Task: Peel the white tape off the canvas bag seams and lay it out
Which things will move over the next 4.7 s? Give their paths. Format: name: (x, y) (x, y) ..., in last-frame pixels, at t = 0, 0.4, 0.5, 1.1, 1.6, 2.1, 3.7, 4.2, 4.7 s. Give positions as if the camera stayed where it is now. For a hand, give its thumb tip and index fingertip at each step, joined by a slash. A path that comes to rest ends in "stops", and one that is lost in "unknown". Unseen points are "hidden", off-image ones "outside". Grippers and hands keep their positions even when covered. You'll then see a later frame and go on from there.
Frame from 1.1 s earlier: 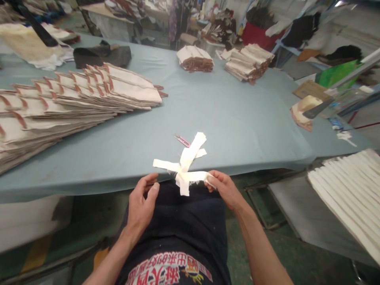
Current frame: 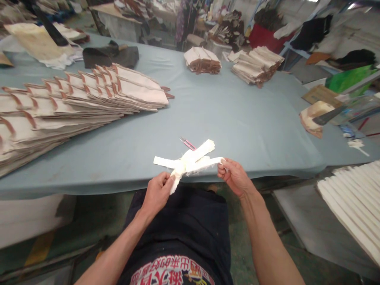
frayed white tape strip: (209, 162) (214, 161) (206, 164) (204, 160) (215, 157) (229, 152) (300, 98) (259, 138) (261, 145)
bunch of long white tape strips: (189, 160) (186, 160) (186, 161) (188, 161) (191, 154) (192, 154) (183, 155) stops
left hand: (176, 176)/(171, 186) (168, 172)/(164, 183) (162, 171)/(159, 179) (177, 166)/(173, 168) (180, 156)/(176, 159) (175, 157)/(173, 156) unknown
right hand: (219, 160)/(222, 166) (222, 160)/(224, 166) (215, 165)/(217, 170) (216, 159)/(215, 166) (227, 156)/(227, 164) (245, 151)/(248, 159) (327, 88)/(325, 90) (259, 154)/(262, 151) (277, 164)/(275, 164)

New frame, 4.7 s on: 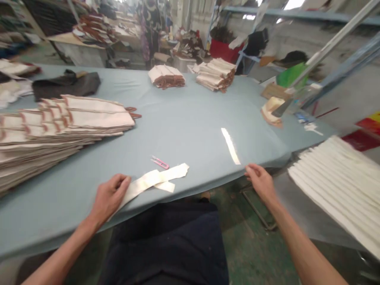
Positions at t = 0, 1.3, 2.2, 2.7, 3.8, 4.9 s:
narrow white tape strip: hidden hidden (116, 198) (122, 195) (135, 180) (209, 143)
bunch of long white tape strips: (151, 180) (142, 186) (148, 185) (150, 184) (145, 187) (144, 184)
left hand: (128, 180)/(127, 187) (100, 203)/(112, 192) (100, 212)/(103, 197) (109, 211)/(118, 182) (129, 194)/(129, 200) (130, 194)/(136, 192)
right hand: (244, 166)/(243, 165) (119, 203)/(118, 201) (121, 195)/(125, 200) (123, 194)/(129, 200) (129, 182)/(140, 189) (213, 135)/(213, 143)

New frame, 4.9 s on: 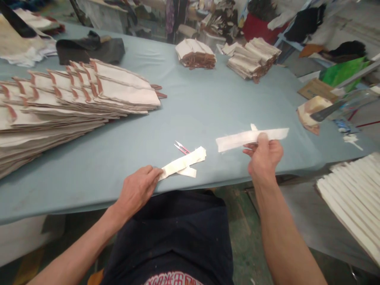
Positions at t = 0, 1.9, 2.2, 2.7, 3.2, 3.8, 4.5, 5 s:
narrow white tape strip: hidden hidden hidden hidden hidden hidden (237, 212) (261, 205)
narrow white tape strip: (252, 138) (132, 198) (133, 201) (155, 211) (151, 216) (162, 230) (177, 270) (165, 248)
left hand: (158, 176)/(162, 175) (51, 162)/(82, 167) (114, 180)/(119, 186) (77, 162)/(71, 176) (141, 231)/(148, 219) (164, 232)/(158, 237) (159, 264)/(158, 254) (173, 239)/(159, 244)
right hand: (262, 128)/(257, 138) (127, 198)/(125, 191) (128, 201)/(133, 200) (147, 213)/(161, 215) (145, 225)/(159, 230) (159, 232)/(170, 231) (268, 200)/(256, 197) (294, 193)/(298, 198)

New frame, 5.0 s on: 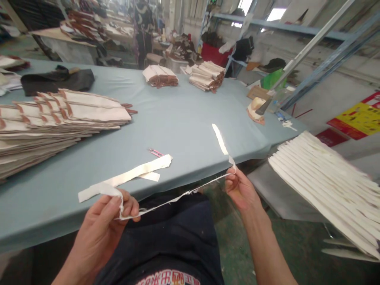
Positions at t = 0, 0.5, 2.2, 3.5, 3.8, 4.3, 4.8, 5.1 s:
narrow white tape strip: (214, 180) (217, 154) (207, 144) (206, 137) (206, 137) (211, 143) stops
narrow white tape strip: (123, 207) hidden (189, 139) (180, 130) (189, 133) (196, 139) stops
right hand: (230, 165)/(235, 168) (220, 135)/(223, 136) (225, 129)/(220, 140) (208, 135)/(208, 141) (211, 131)/(208, 141) (216, 134)/(212, 148) (197, 138)/(199, 138) (195, 137)/(194, 141)

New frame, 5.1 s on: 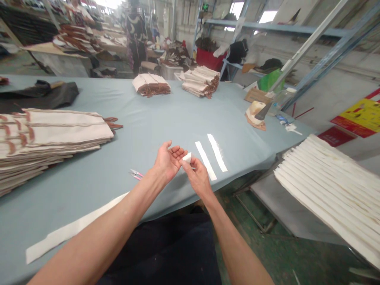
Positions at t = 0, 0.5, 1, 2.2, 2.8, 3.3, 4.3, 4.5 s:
narrow white tape strip: (187, 158) (196, 169) (200, 170) (198, 161) (197, 167) stops
bunch of long white tape strips: (80, 225) (80, 225) (80, 225) (80, 225) (80, 225) (107, 213) (108, 223) (111, 227)
left hand: (171, 143)/(176, 145) (177, 137)/(180, 144) (198, 168)/(199, 168) (191, 141)/(193, 148) (114, 173)/(111, 176) (98, 226)/(102, 211) (94, 239)/(105, 228) (93, 238)/(105, 231)
right hand: (182, 160)/(183, 163) (193, 169)/(198, 180) (198, 175)/(202, 181) (201, 183)/(198, 182) (205, 196)/(207, 192) (142, 242)/(142, 245) (119, 247)/(121, 246) (127, 236)/(123, 237)

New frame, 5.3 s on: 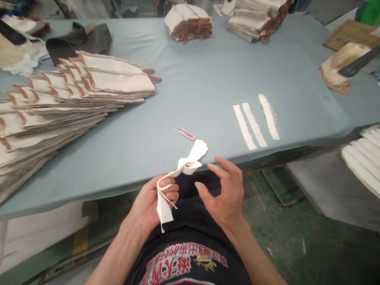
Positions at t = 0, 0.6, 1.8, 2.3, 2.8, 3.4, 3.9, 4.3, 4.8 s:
bunch of long white tape strips: (177, 171) (176, 174) (158, 149) (106, 125) (106, 106) (126, 151) stops
wide white tape strip: hidden (189, 172) (223, 140) (235, 157) (229, 171) (217, 198) (198, 216) (197, 209) (202, 203)
left hand: (168, 180)/(159, 181) (172, 179)/(173, 178) (141, 163)/(135, 170) (101, 125)/(80, 133) (111, 117)/(112, 119) (139, 192)/(140, 197) (199, 194)/(216, 196) (189, 188)/(206, 188) (195, 183)/(214, 184)
right hand: (200, 178)/(206, 167) (187, 172)/(188, 176) (233, 142)/(229, 144) (261, 162)/(255, 166) unknown

